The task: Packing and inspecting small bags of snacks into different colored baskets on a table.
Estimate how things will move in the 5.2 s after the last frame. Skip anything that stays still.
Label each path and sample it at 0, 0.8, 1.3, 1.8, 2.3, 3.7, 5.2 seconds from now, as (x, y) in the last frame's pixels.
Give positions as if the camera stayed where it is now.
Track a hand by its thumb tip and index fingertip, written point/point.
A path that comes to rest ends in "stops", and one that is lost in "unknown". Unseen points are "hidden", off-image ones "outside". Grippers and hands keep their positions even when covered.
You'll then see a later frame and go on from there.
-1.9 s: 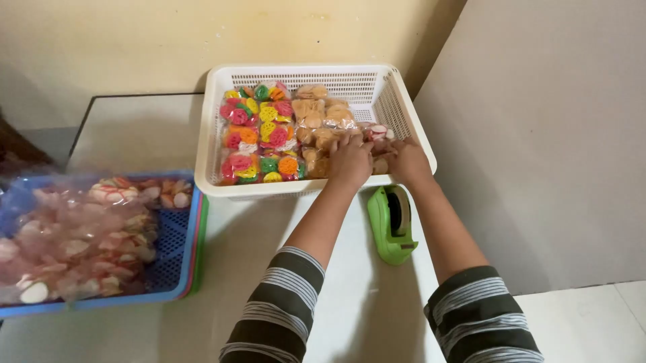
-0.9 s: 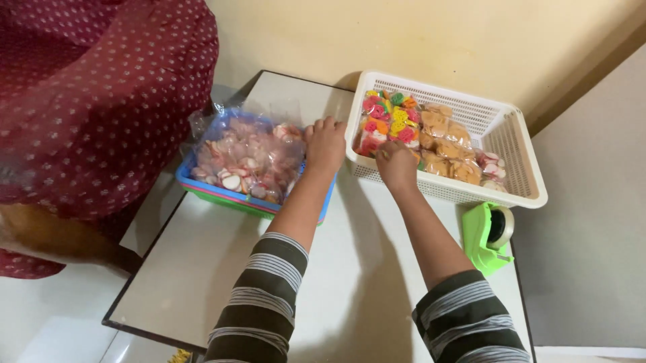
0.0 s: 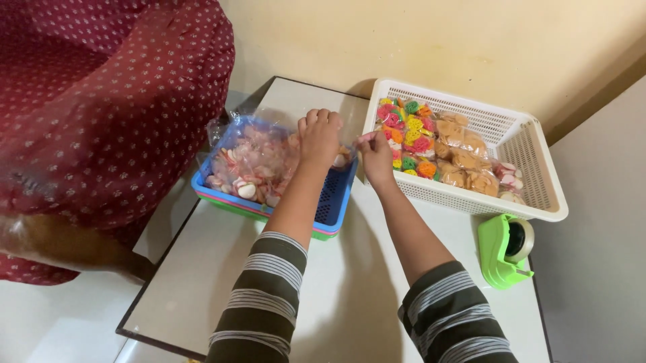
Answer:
small clear bag of red-edged white crackers: (341, 158) (388, 219) (390, 232) (387, 238) stops
left hand: (338, 134)/(336, 127) (387, 186)/(391, 183) (391, 208)/(393, 212) (388, 210)/(390, 212) (388, 215)/(389, 219) (385, 213)/(386, 212) (385, 214)/(387, 210)
right hand: (363, 139)/(362, 139) (402, 209)/(405, 207) (403, 212)/(408, 212) (406, 218)/(405, 223) (409, 216)/(410, 219) (409, 217)/(405, 214) (405, 221)/(404, 224)

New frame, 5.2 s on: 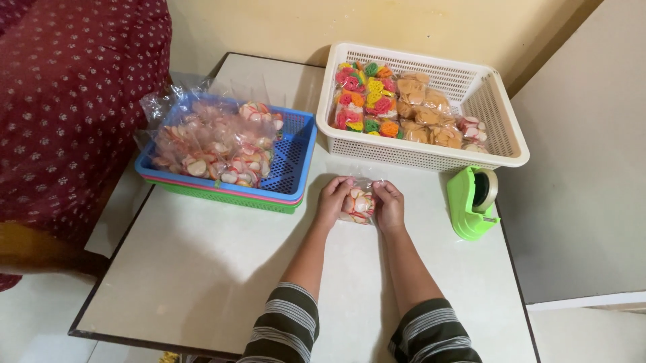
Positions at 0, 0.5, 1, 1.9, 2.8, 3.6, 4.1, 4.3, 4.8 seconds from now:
left hand: (353, 180)/(355, 175) (352, 181)/(353, 176) (353, 180)/(356, 178) (362, 191)/(364, 184) (356, 183)/(354, 185) (359, 183)/(357, 177) (352, 184)/(353, 173) stops
right hand: (373, 183)/(373, 187) (365, 186)/(365, 186) (368, 185)/(370, 187) (374, 179)/(371, 184) (358, 191)/(362, 180) (360, 190)/(361, 179) (364, 192)/(366, 177) (361, 189)/(362, 181) (359, 188)/(360, 181)

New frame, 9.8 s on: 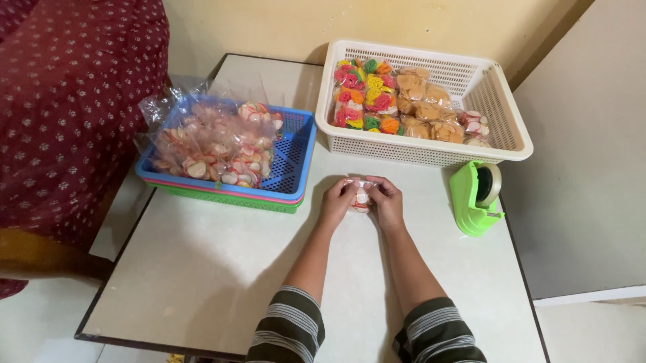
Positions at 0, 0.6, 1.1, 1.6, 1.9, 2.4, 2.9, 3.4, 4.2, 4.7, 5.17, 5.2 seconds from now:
right hand: (364, 187)/(366, 179) (370, 180)/(361, 179) (426, 166)/(427, 160) (492, 204)/(504, 206) (486, 207)/(494, 209) (490, 218)/(489, 223) (485, 221)/(496, 222) (451, 224)/(451, 222) (368, 189)/(371, 182) (362, 189)/(361, 184) (362, 192)/(356, 180) (362, 194)/(357, 179)

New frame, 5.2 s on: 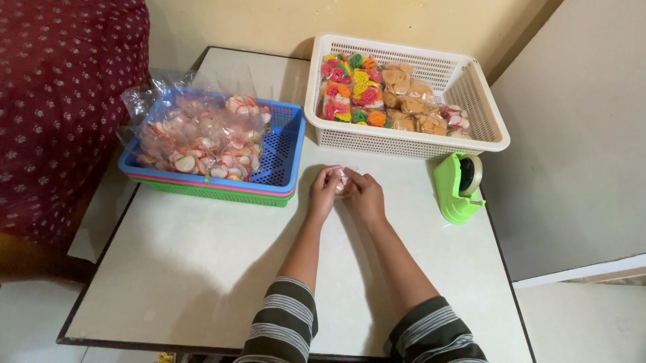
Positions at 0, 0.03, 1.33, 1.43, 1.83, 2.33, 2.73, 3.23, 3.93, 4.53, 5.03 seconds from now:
small clear bag of red-edged white crackers: (341, 183) (341, 181) (349, 186) (348, 186) (344, 188) (348, 185) (344, 185) (348, 174) (351, 189) stops
left hand: (338, 171)/(339, 166) (337, 170)/(337, 165) (337, 173)/(335, 170) (336, 172)/(335, 172) (327, 169)/(327, 170) (332, 168)/(329, 167) (327, 165)/(327, 165) (336, 169)/(327, 158) (338, 171)/(340, 169) (339, 170)/(338, 164) (354, 183)/(346, 167)
right hand: (351, 184)/(346, 172) (351, 186)/(346, 171) (365, 175)/(363, 173) (365, 176)/(364, 174) (362, 178)/(360, 180) (365, 175)/(364, 177) (361, 177)/(360, 178) (368, 179)/(373, 175) (367, 181)/(366, 178) stops

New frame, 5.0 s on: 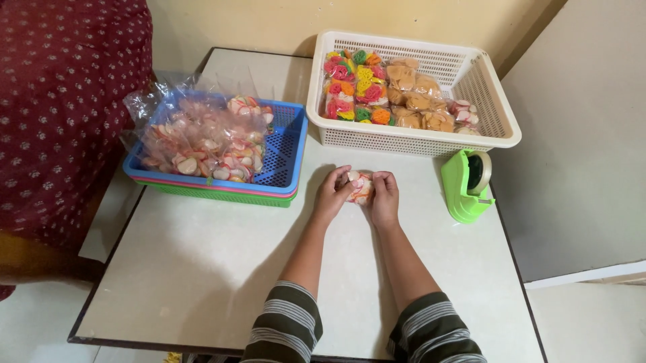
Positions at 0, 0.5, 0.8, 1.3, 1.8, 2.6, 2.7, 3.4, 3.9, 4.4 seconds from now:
small clear bag of red-edged white crackers: (359, 188) (356, 183) (355, 184) (354, 185) (352, 181) (358, 181) (357, 181) (359, 178) (420, 115) (456, 82)
left hand: (358, 183)/(350, 166) (352, 178)/(344, 163) (354, 179)/(345, 164) (353, 180)/(347, 168) (344, 171)/(338, 166) (357, 178)/(343, 164) (358, 178)/(344, 169) (352, 175)/(343, 167) (413, 115)/(399, 107) (461, 81)/(452, 77)
right hand: (374, 176)/(372, 176) (359, 177)/(362, 167) (360, 175)/(361, 168) (373, 169)/(364, 167) (357, 179)/(364, 166) (358, 179)/(365, 165) (357, 181)/(364, 166) (360, 179)/(372, 165) (424, 124)/(443, 112) (460, 91)/(466, 81)

